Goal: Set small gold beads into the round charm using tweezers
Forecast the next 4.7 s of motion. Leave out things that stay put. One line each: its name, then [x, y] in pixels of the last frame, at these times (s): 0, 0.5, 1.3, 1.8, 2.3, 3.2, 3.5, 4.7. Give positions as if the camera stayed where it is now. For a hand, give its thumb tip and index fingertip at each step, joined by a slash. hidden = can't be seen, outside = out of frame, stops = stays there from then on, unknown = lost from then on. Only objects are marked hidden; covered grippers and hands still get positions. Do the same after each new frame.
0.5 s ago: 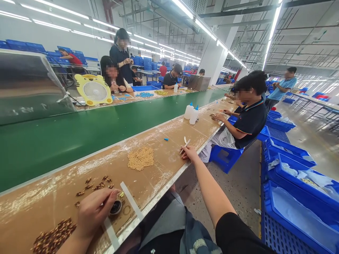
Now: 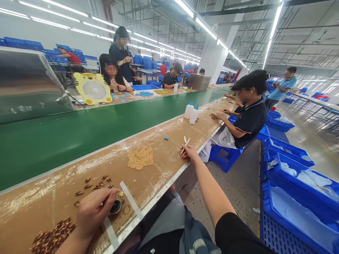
metal tweezers: [186, 145] [184, 147] [124, 168] [123, 169] [146, 158] [144, 159] [144, 159] [146, 157]
small brown and gold charm: hidden hidden [117, 179] [104, 184] [93, 184] hidden hidden [113, 177]
left hand: [115, 191]/[117, 195] [117, 191]/[121, 196] [115, 180]/[117, 180] [93, 176]/[103, 183] [88, 177]/[98, 185] [111, 196]/[112, 188] [113, 196]/[109, 188] [115, 180]/[116, 177]
right hand: [181, 145]/[181, 146] [175, 145]/[177, 152] [115, 166]/[116, 176] [121, 165]/[122, 174] [139, 158]/[141, 164] [136, 160]/[139, 166] [136, 159]/[139, 166] [136, 161]/[141, 163]

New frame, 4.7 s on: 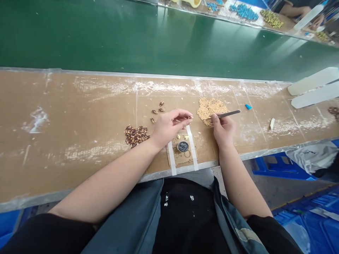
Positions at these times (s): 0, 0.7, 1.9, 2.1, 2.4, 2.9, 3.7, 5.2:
metal tweezers: [224, 115] [218, 114] [223, 123] stops
small brown and gold charm: [190, 117] hidden [195, 128] [195, 128] [195, 128] [195, 128] [197, 134] [195, 126]
left hand: [191, 122]/[192, 118] [188, 114]/[191, 115] [196, 128]/[195, 129] [196, 129]/[195, 130] [197, 129]/[195, 130] [197, 130]/[196, 130] [200, 134]/[193, 137] [196, 128]/[193, 131]
right hand: [212, 113]/[210, 117] [206, 114]/[206, 118] [211, 121]/[202, 125] [212, 123]/[201, 127] [212, 123]/[202, 127] [211, 122]/[202, 128] [215, 127]/[204, 133] [211, 125]/[202, 128]

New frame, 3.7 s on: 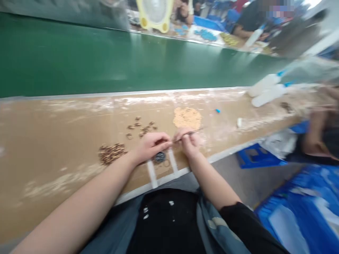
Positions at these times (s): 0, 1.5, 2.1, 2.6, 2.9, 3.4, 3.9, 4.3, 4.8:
metal tweezers: [189, 134] [189, 132] [190, 131] [190, 135] [190, 135] [189, 137] [175, 145] [175, 145] [179, 140]
small brown and gold charm: [172, 143] [169, 136] [168, 138] [169, 136] [170, 136] [169, 129] stops
left hand: [173, 144]/[169, 147] [170, 138]/[168, 141] [170, 138]/[167, 142] [169, 137]/[168, 140] [169, 138]/[168, 141] [167, 132]/[171, 131] stops
right hand: [182, 136]/[177, 142] [180, 134]/[174, 137] [182, 133]/[176, 135] [178, 135]/[175, 136] [178, 135]/[175, 136] [177, 140]/[172, 146] [162, 153]/[163, 155] [160, 152]/[164, 155] [166, 148]/[167, 152]

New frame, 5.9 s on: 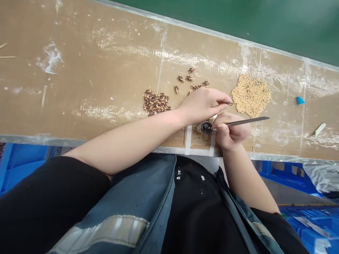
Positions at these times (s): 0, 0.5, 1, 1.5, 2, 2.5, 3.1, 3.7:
metal tweezers: [240, 123] [243, 118] [283, 112] [278, 102] [277, 103] [272, 102] [252, 106] [242, 104]
small brown and gold charm: [230, 104] [231, 103] [232, 103] [230, 106] [230, 106] [229, 102] [224, 93] [225, 91]
left hand: [225, 105]/[231, 108] [226, 106]/[231, 107] [227, 105]/[231, 107] [224, 107]/[230, 109] [223, 107]/[231, 109] [223, 105]/[229, 106] [227, 96]/[220, 94] [227, 98]/[219, 94]
right hand: [216, 125]/[211, 130] [219, 121]/[213, 127] [267, 110]/[238, 120] [274, 98]/[242, 109] [271, 98]/[240, 108] [269, 98]/[239, 103] [243, 100]/[226, 107] [231, 98]/[221, 104]

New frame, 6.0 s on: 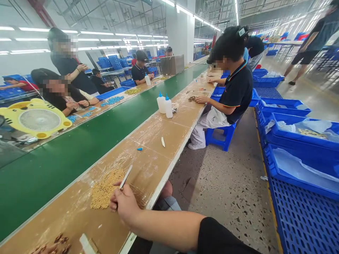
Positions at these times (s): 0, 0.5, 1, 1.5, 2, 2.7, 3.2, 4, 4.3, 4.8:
metal tweezers: [125, 179] [121, 182] [122, 185] [124, 184] [127, 182] [98, 207] [86, 227] [87, 213] [92, 208] [97, 210]
small brown and gold charm: hidden hidden hidden [44, 251] [44, 250] outside [69, 226] [135, 162] [138, 157] [138, 158]
right hand: [110, 185]/[115, 187] [107, 186]/[112, 191] [114, 180]/[111, 192] [115, 184]/[113, 184] [120, 180]/[114, 182] [84, 226]/[87, 225] [77, 248]/[74, 248] [72, 238]/[76, 227] [77, 230]/[84, 223] [83, 227]/[97, 231]

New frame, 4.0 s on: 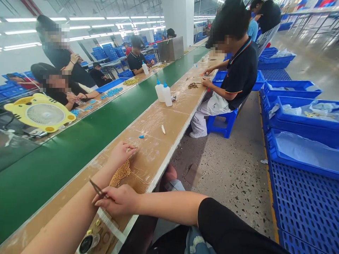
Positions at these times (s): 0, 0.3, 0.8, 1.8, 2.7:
metal tweezers: [98, 190] [102, 187] [106, 188] [95, 223] [135, 173]
left hand: [135, 149]/[134, 151] [139, 146]/[137, 147] [92, 180]/[110, 179] outside outside
right hand: [88, 208]/[91, 201] [92, 203]/[97, 198] [96, 201]/[109, 204] [84, 234]/[95, 229] [131, 179]/[138, 172]

